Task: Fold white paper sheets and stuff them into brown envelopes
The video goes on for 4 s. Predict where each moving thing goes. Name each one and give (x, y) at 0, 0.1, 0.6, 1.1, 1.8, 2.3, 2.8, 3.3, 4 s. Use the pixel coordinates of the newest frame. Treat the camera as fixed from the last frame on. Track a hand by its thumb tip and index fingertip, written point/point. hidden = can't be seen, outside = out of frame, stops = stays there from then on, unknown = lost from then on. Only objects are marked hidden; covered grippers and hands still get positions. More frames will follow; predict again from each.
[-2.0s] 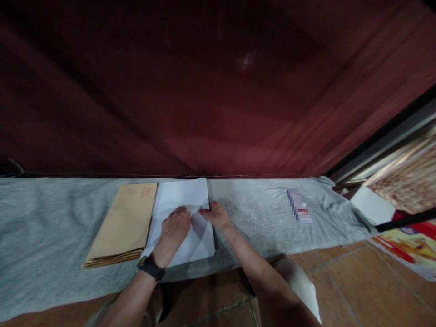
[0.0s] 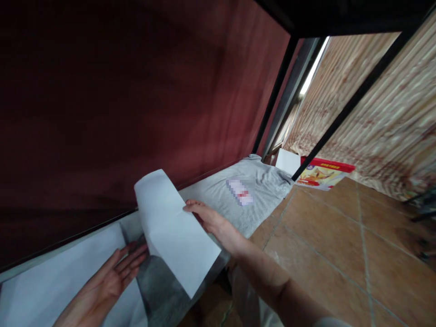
white paper sheet: (176, 229) (174, 231) (170, 237) (184, 234) (181, 239) (181, 237) (181, 234) stops
left hand: (122, 245)/(138, 242) (131, 239)/(149, 237) (147, 246)/(143, 240) (163, 243)/(149, 233) (161, 253)/(156, 238) (195, 278)/(201, 256) (184, 287)/(199, 263) (182, 270)/(191, 255) (169, 276)/(174, 271)

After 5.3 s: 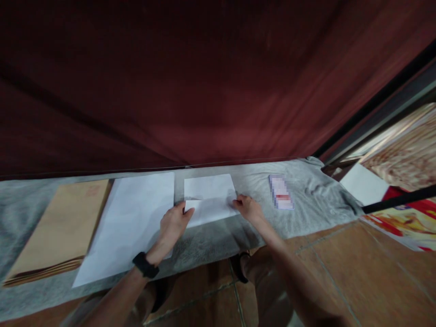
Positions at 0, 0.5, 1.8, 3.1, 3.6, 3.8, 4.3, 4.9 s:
white paper sheet: (210, 200) (209, 196) (208, 192) stops
left hand: (191, 209)/(188, 211) (192, 203)/(184, 193) (193, 200)/(189, 192) (191, 197)/(190, 190) (190, 197)/(190, 188) (190, 197)/(189, 187) (208, 206)/(209, 194) (205, 211)/(208, 199)
right hand: (235, 202)/(236, 206) (233, 195)/(235, 198) (233, 186)/(234, 187) (211, 197)/(213, 186) (210, 198)/(213, 186) (210, 198)/(212, 186) (213, 196)/(214, 185) (200, 194)/(200, 185)

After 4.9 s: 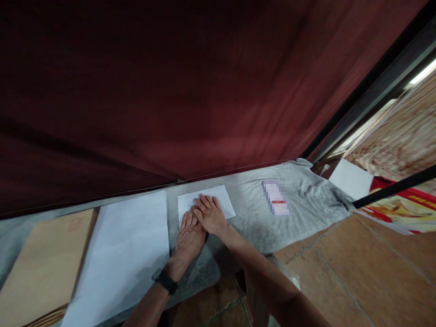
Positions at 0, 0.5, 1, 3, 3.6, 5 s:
white paper sheet: (205, 205) (204, 206) (205, 206) (217, 213) (209, 220) (207, 218)
left hand: (202, 228)/(205, 214) (204, 225)/(201, 209) (203, 226)/(197, 210) (198, 214)/(203, 214) (193, 219)/(187, 209) (206, 224)/(200, 209)
right hand: (195, 211)/(195, 201) (214, 202)/(217, 191) (227, 201)/(227, 198) unknown

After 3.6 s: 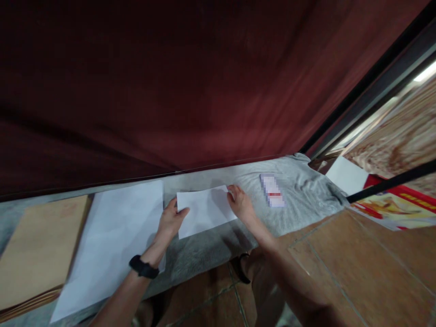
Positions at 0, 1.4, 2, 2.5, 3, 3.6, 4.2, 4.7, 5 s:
left hand: (189, 209)/(184, 199) (202, 214)/(196, 200) (197, 216)/(191, 201) (199, 217)/(191, 201) (201, 230)/(202, 212) (206, 228)/(209, 212) (213, 220)/(210, 205) (199, 215)/(195, 199) (196, 215)/(186, 201)
right hand: (228, 196)/(225, 190) (214, 203)/(214, 191) (213, 204)/(215, 191) (217, 192)/(215, 185) (221, 194)/(219, 192) (224, 195)/(217, 193) (210, 192)/(207, 186) (202, 209)/(203, 195) (213, 204)/(216, 191)

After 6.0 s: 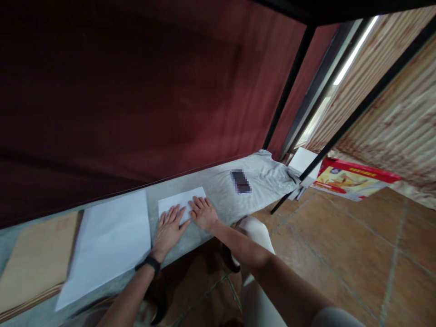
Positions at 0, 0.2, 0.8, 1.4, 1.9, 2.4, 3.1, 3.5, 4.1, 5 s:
left hand: (187, 222)/(185, 210) (188, 222)/(186, 209) (188, 221)/(185, 209) (182, 211)/(175, 203) (184, 212)/(175, 203) (193, 210)/(186, 200) (177, 208)/(172, 200) (190, 211)/(187, 200) (185, 215)/(184, 203) (180, 227)/(187, 214)
right hand: (191, 213)/(190, 203) (191, 214)/(190, 203) (199, 205)/(199, 195) (196, 204)/(197, 194) (203, 200)/(201, 200) (203, 197)/(199, 198) (200, 195)/(198, 198) (200, 195)/(197, 198) (184, 208)/(183, 198) (186, 223)/(183, 209)

